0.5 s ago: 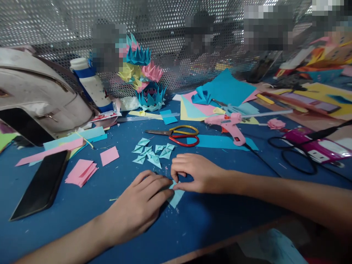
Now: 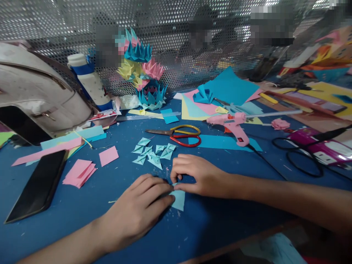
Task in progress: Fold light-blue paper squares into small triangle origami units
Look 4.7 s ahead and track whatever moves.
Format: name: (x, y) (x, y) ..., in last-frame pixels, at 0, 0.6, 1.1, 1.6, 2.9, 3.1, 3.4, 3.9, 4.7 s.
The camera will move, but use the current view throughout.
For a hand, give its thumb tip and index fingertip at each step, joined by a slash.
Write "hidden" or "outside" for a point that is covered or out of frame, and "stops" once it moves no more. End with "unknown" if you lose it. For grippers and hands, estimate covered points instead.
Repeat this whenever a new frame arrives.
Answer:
left hand: (166, 207)/(178, 199) (164, 207)/(179, 195) (163, 205)/(177, 194) (164, 205)/(177, 193) (166, 208)/(177, 197) (166, 207)/(178, 196) (164, 207)/(176, 196) (161, 202)/(174, 192) (162, 202)/(175, 195)
right hand: (173, 186)/(176, 184) (174, 184)/(172, 175) (179, 188)/(178, 189) (184, 190)/(180, 192) (181, 188)/(179, 188) (181, 188)/(179, 189) (181, 189)/(178, 188) (182, 194)/(179, 193) (179, 194)/(178, 193)

